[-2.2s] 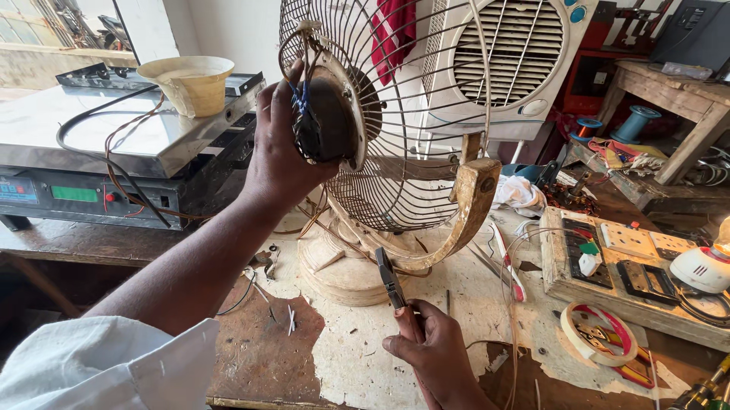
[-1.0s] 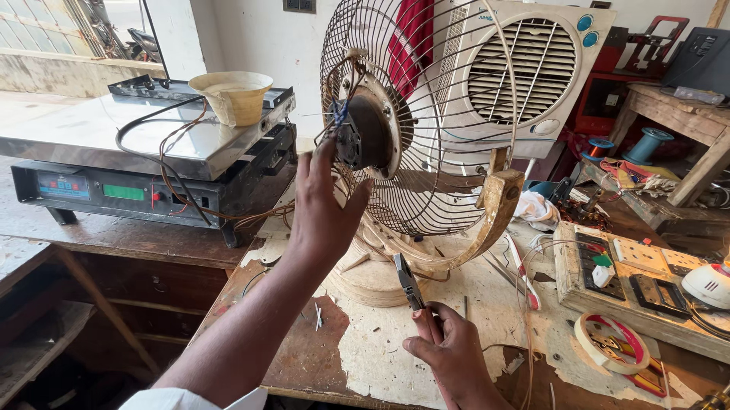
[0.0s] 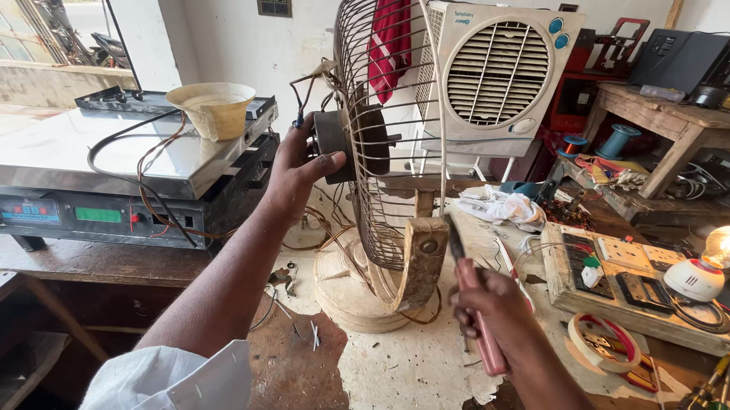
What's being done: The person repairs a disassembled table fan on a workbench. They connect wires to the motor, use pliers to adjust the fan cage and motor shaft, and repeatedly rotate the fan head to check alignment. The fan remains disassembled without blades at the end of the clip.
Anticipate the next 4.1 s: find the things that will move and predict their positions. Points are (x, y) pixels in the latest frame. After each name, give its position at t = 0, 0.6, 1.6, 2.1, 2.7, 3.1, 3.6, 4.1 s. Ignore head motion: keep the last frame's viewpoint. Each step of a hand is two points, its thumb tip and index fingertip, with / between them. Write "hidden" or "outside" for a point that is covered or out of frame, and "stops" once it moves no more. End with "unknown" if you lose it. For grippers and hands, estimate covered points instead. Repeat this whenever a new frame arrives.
cream table fan without blades: (382, 182) (375, 186) (377, 180) (387, 190) (390, 190) (391, 192) (401, 194) (402, 197)
pink-handled pliers: (470, 285) (406, 173) (527, 150) (437, 176) (426, 184) (529, 167) (478, 179) (550, 181)
left hand: (337, 156)/(325, 115) (339, 159)/(322, 118) (347, 162)/(320, 120) (359, 178)/(329, 123) (359, 183)/(328, 125) (355, 186)/(333, 131) (360, 195)/(339, 143) (362, 196)/(346, 150)
right hand: (460, 288)/(462, 275) (397, 190)/(401, 175) (469, 170)/(467, 161) (434, 193)/(420, 191) (425, 207)/(421, 193) (467, 183)/(471, 171) (448, 206)/(448, 191) (476, 184)/(481, 169)

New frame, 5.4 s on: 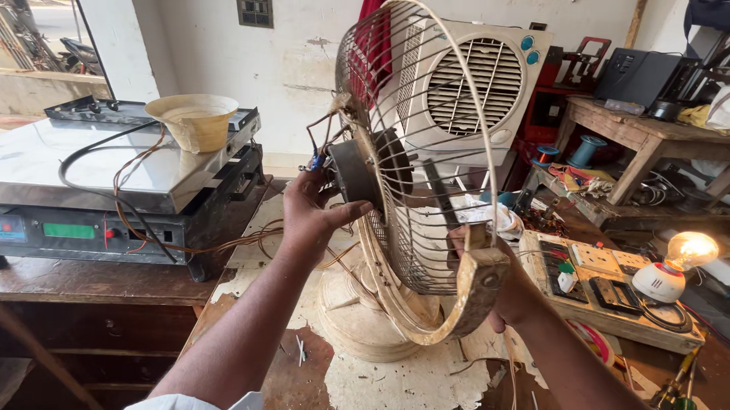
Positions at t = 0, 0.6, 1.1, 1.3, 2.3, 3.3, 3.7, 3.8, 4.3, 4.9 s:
pink-handled pliers: (459, 233) (532, 198) (477, 222) (455, 228) (476, 321) (467, 327) (469, 327) (471, 325) (462, 324) (470, 319)
left hand: (367, 208)/(341, 168) (365, 204)/(341, 165) (364, 205)/(338, 157) (366, 203)/(340, 155) (347, 194)/(336, 193) (304, 200)/(299, 203) (244, 291)/(239, 278) (243, 304)/(237, 290) (269, 332)/(261, 304) (294, 343)/(288, 315)
right hand: (463, 259)/(456, 233) (489, 226)/(499, 213) (460, 237)/(458, 220) (433, 257)/(434, 249) (466, 332)/(479, 325) (458, 341)/(461, 320) (457, 341)/(464, 324) (457, 342)/(463, 324) (453, 340)/(458, 317) (460, 341)/(468, 310)

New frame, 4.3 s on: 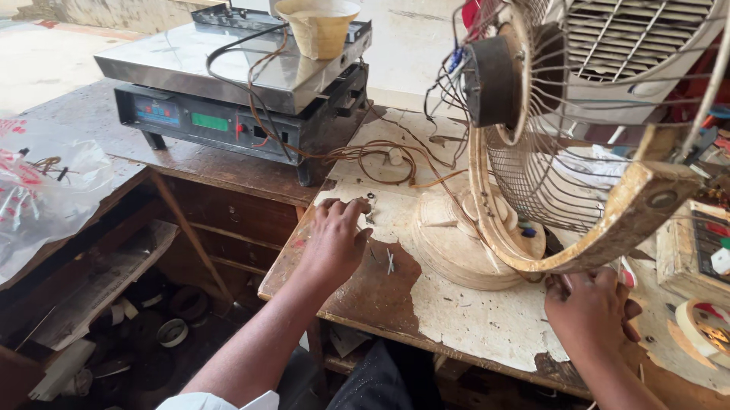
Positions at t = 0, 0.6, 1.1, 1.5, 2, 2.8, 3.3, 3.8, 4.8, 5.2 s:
pink-handled pliers: (567, 277) (584, 272) (586, 265) (587, 279) (587, 300) stops
left hand: (368, 233)/(364, 207) (389, 249)/(387, 222) (558, 289)/(548, 238) (549, 273)/(562, 258) (536, 273)/(539, 250) (516, 351)/(544, 322) (464, 268)/(473, 262) (466, 95)/(464, 89) (467, 95)/(465, 87) (464, 94)/(462, 94)
right hand: (552, 290)/(563, 270) (563, 291)/(580, 262) (564, 287)/(583, 261) (584, 220)/(576, 200) (673, 320)/(652, 308) (550, 318)/(537, 310) (487, 287)/(474, 278) (521, 291)/(529, 278) (587, 71)/(632, 48) (588, 76)/(636, 56)

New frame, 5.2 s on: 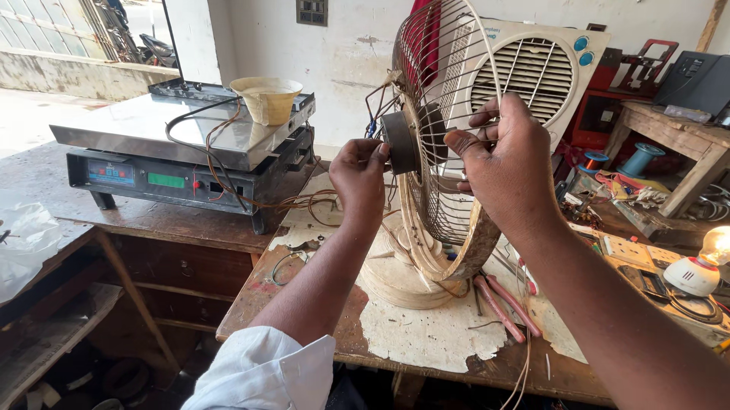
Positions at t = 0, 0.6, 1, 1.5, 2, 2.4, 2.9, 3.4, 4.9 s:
right hand: (449, 135)/(473, 124) (451, 134)/(474, 124) (450, 134)/(473, 123) (449, 135)/(473, 125) (456, 137)/(477, 129) (451, 137)/(475, 130) (455, 145)/(480, 137) (450, 229)/(483, 209) (449, 232)/(481, 214)

